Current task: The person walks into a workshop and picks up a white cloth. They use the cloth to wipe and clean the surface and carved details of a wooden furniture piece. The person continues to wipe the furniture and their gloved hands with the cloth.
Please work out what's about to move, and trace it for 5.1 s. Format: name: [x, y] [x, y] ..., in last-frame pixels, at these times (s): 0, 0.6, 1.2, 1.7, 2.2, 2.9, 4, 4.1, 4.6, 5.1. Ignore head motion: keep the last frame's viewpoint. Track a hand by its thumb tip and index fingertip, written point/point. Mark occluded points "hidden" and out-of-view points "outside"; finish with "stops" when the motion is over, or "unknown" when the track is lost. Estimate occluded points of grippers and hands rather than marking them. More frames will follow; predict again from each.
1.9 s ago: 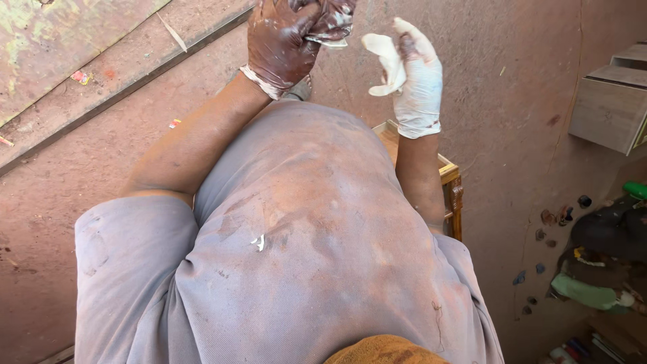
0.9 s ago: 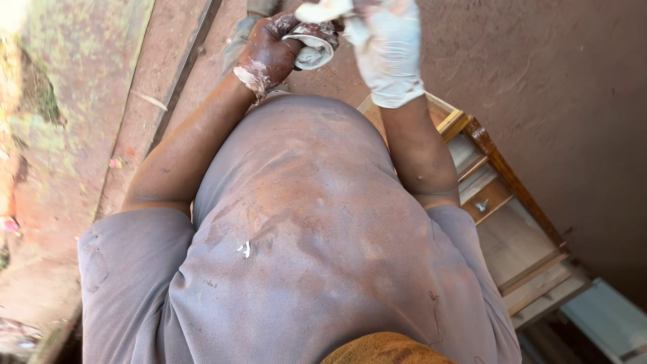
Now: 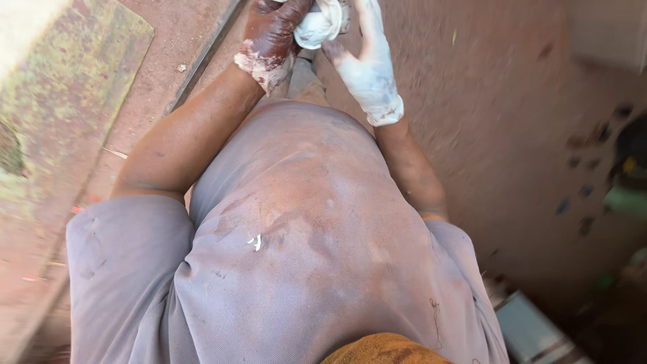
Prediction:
white latex glove: [319, 22] outside outside [397, 87] [447, 215] hidden hidden hidden outside outside
brown-stained latex glove: [334, 45] outside outside outside outside outside outside outside outside outside
left hand: [315, 2]/outside outside outside [518, 185]/[517, 147] outside/[576, 333] unknown
right hand: [322, 40]/outside outside outside outside outside outside outside outside outside outside

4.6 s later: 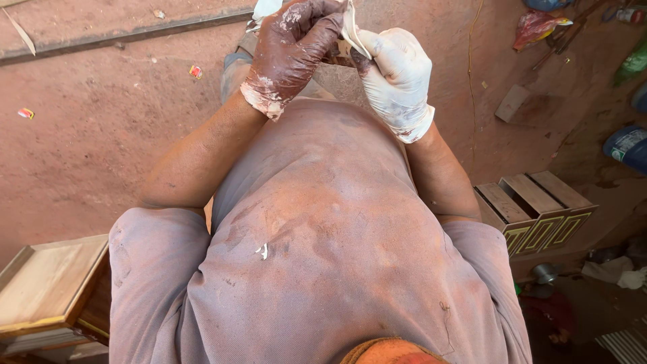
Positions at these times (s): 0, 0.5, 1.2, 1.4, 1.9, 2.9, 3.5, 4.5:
brown-stained latex glove: [347, 28] [295, 17] [269, 17] [251, 26] [217, 117] outside [343, 2] [334, 10]
left hand: [338, 25]/[344, 13] [318, 47]/[313, 19] [276, 43]/[271, 0] [261, 53]/outside [169, 89]/[148, 12] outside [339, 2]/outside outside/[319, 0]
right hand: [353, 51]/[352, 33] [335, 52]/[324, 42] [276, 51]/outside [245, 49]/outside [200, 234]/[206, 182] outside outside [357, 8]/outside

